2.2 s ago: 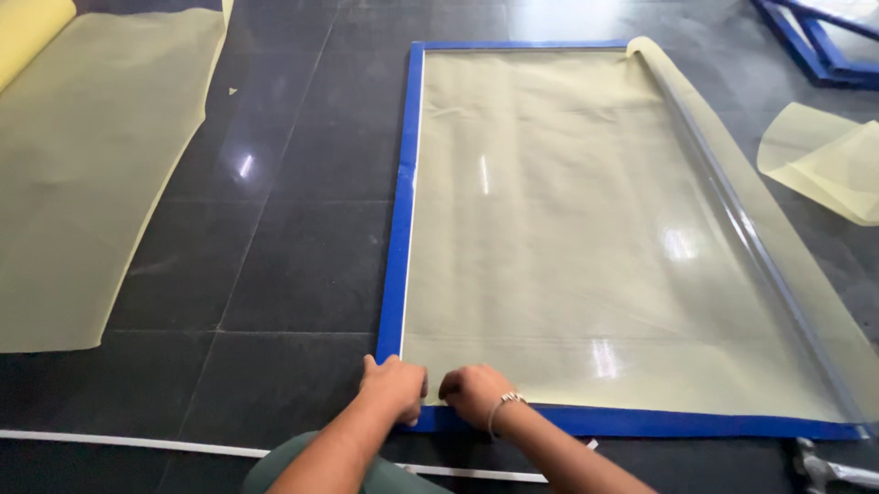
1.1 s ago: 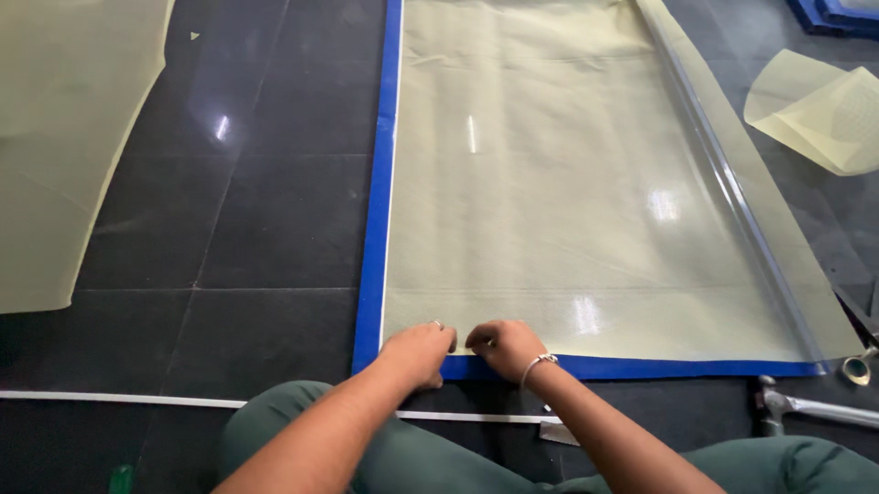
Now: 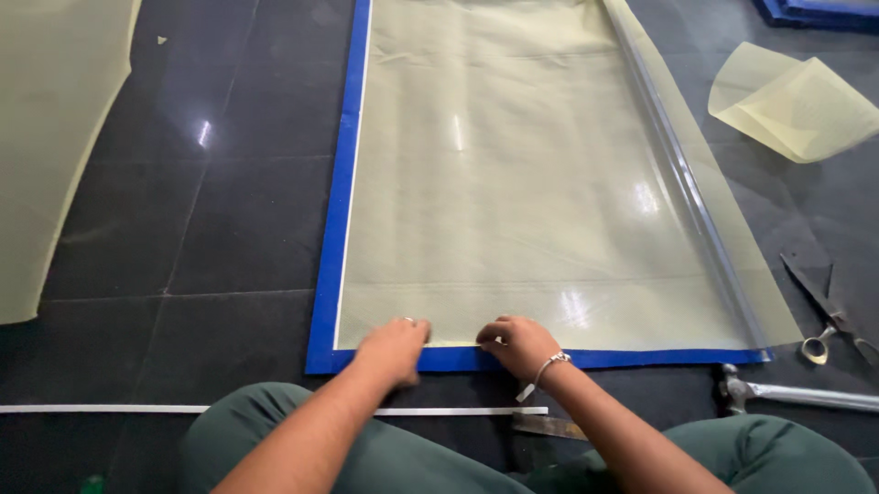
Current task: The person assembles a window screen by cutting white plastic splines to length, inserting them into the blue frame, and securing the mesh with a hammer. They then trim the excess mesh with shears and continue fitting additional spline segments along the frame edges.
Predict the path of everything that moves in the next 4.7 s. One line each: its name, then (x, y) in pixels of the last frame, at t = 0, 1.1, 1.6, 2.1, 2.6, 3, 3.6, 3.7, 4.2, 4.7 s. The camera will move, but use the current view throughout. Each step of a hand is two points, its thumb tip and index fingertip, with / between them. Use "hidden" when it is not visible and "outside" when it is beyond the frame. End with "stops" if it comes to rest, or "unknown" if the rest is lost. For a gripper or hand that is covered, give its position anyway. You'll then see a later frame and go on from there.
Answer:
large pale yellow mesh sheet: (525, 162) (522, 164) (520, 166) (525, 168) (529, 168) (525, 167) (510, 174) stops
left hand: (410, 375)/(420, 336) (442, 380)/(441, 344) (489, 385)/(482, 348) (488, 381)/(488, 348) (480, 375)/(486, 347) (476, 375)/(480, 351) (494, 379)/(495, 347) (493, 380)/(494, 348) (496, 385)/(495, 351) (496, 385)/(472, 351)
right hand: (486, 346)/(481, 344) (532, 345)/(524, 333) (519, 345)/(519, 345) (511, 339)/(515, 341) (514, 343)/(516, 343) (520, 346)/(508, 348) (525, 344)/(525, 345) (524, 344)/(521, 344) (531, 346)/(520, 349) (548, 348)/(540, 343)

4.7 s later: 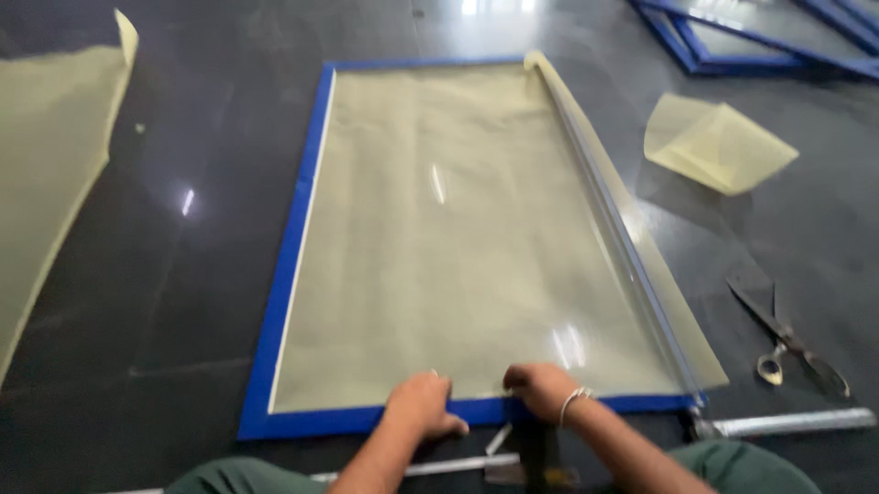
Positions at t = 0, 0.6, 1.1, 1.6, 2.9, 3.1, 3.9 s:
blue window screen frame: (450, 222) (449, 219) (442, 222) (438, 221) (412, 208) (416, 216) (416, 216)
large pale yellow mesh sheet: (460, 222) (457, 219) (450, 222) (444, 220) (419, 207) (425, 211) (418, 213)
left hand: (465, 434)/(440, 400) (491, 433)/(495, 396) (478, 437)/(482, 400) (519, 436)/(510, 400) (510, 439)/(503, 390) (526, 431)/(520, 394) (525, 433)/(519, 395)
right hand: (517, 390)/(509, 386) (533, 392)/(530, 388) (534, 397)/(518, 399) (539, 401)/(532, 394) (541, 394)/(541, 394) (545, 394)/(543, 384) (597, 415)/(591, 404)

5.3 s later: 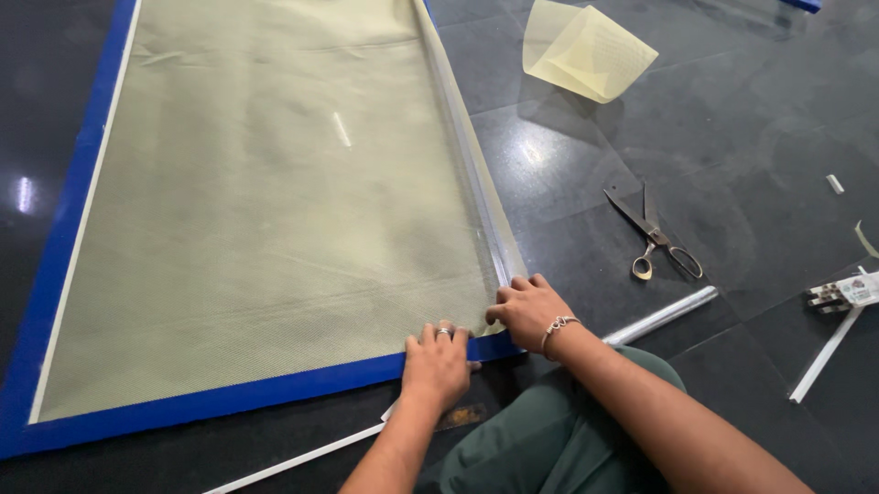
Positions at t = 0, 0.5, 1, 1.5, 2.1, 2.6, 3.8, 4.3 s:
large pale yellow mesh sheet: (277, 167) (274, 170) (268, 187) (274, 179) (261, 180) (266, 160) (274, 185) (280, 179)
large metal shears: (655, 236) (655, 236) (648, 239) (677, 284) (748, 315) (539, 400) stops
left hand: (476, 365)/(462, 336) (458, 353)/(447, 325) (464, 314)/(458, 307) (473, 332)/(467, 303) (484, 338)/(480, 305) (497, 321)/(503, 308) (488, 327)/(520, 297) (490, 327)/(516, 293)
right hand: (508, 320)/(490, 322) (599, 253)/(613, 231) (633, 261)/(654, 250) (674, 290)/(656, 295) (763, 331)/(727, 334) (533, 432)/(547, 424) (524, 431)/(545, 421) (521, 439)/(546, 425)

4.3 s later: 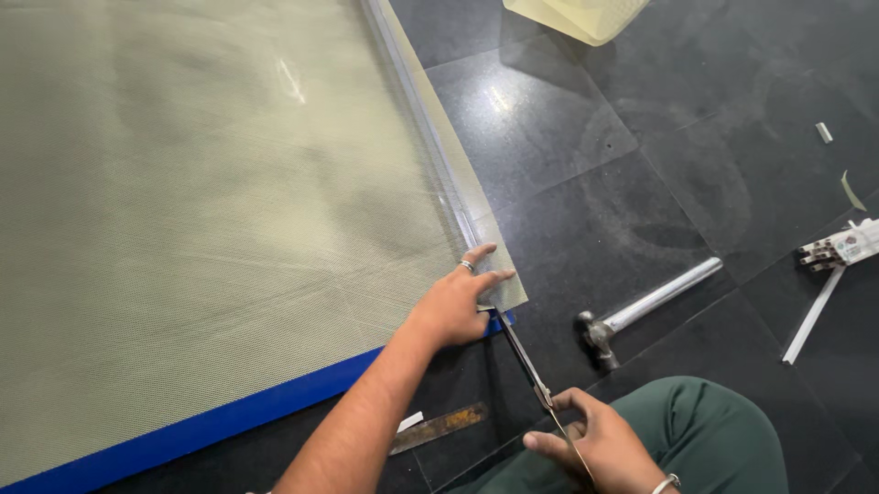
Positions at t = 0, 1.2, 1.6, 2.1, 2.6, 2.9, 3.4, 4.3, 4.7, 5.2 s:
large pale yellow mesh sheet: (209, 154) (196, 158) (195, 155) (193, 152) (189, 143) (190, 139) (192, 156) (201, 142) stops
large metal shears: (543, 395) (531, 387) (531, 386) (530, 374) (523, 356) (514, 344) (519, 346) (519, 358) (516, 345) (508, 333)
left hand: (482, 315)/(510, 274) (485, 312)/(479, 306) (485, 313)/(478, 309) (483, 314)/(478, 308) (481, 315)/(476, 308) (480, 317)/(476, 309) (467, 246)/(493, 228) (458, 244)/(491, 231) (455, 248)/(490, 231) (452, 239)/(489, 220)
right hand: (526, 437)/(548, 414) (508, 425)/(543, 396) (508, 427)/(540, 398) (505, 413)/(541, 382) (501, 394)/(535, 363) (495, 377)/(526, 346) (506, 378)/(523, 359) (496, 404)/(528, 368) (496, 387)/(525, 352) (488, 372)/(516, 343)

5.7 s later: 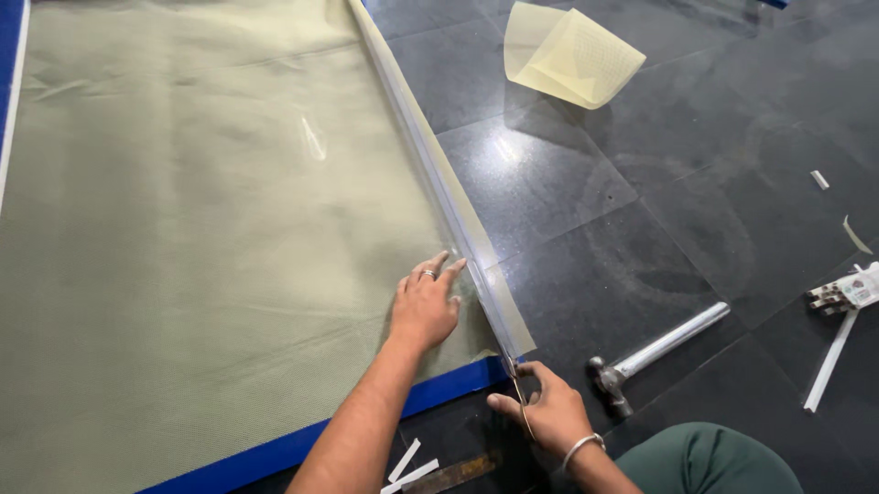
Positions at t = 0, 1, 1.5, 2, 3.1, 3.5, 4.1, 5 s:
large pale yellow mesh sheet: (227, 199) (237, 198) (242, 200) (248, 199) (244, 197) (244, 196) (242, 198) (236, 198)
large metal shears: (511, 366) (526, 373) (551, 389) (522, 368) (522, 365) (520, 364) (518, 360) (505, 347)
left hand: (455, 300)/(460, 260) (471, 275)/(490, 265) (468, 272)/(490, 267) (467, 276)/(490, 260) (466, 270)/(491, 252) (463, 264)/(491, 246) (455, 255)/(478, 233) (448, 258)/(474, 234)
right hand: (492, 400)/(518, 374) (520, 405)/(529, 392) (548, 411)/(556, 403) (516, 397)/(523, 389) (512, 405)/(525, 379) (508, 402)/(520, 377) (507, 394)/(518, 374) (492, 378)/(509, 359)

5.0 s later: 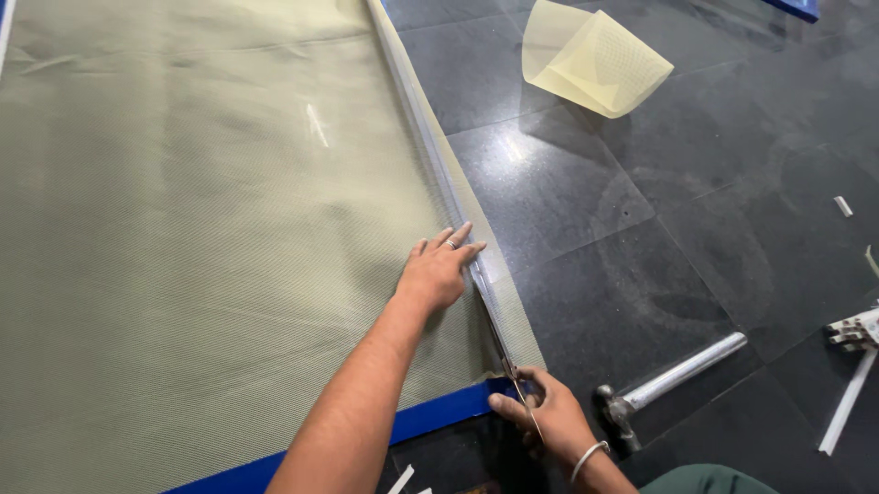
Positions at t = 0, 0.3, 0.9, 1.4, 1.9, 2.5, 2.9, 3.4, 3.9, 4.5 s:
large pale yellow mesh sheet: (232, 195) (207, 194) stops
large metal shears: (508, 366) (503, 359) (493, 336) (497, 333) (499, 322) (493, 309) (483, 292) (474, 270) (467, 253) (486, 273)
left hand: (454, 269)/(482, 244) (437, 274)/(451, 239) (395, 359)/(367, 316) (395, 359)/(371, 314) (399, 359)/(373, 314) (395, 362)/(370, 316) (397, 362)/(370, 317) (396, 363)/(367, 316) (398, 367)/(363, 319) (428, 412)/(399, 369)
right hand: (494, 399)/(511, 378) (488, 390)/(504, 371) (475, 354)/(495, 349) (482, 357)/(497, 345) (483, 347)/(501, 334) (472, 335)/(490, 320) (464, 319)/(484, 305) (455, 289)/(478, 282) (444, 263)/(466, 269) (470, 288)/(489, 287)

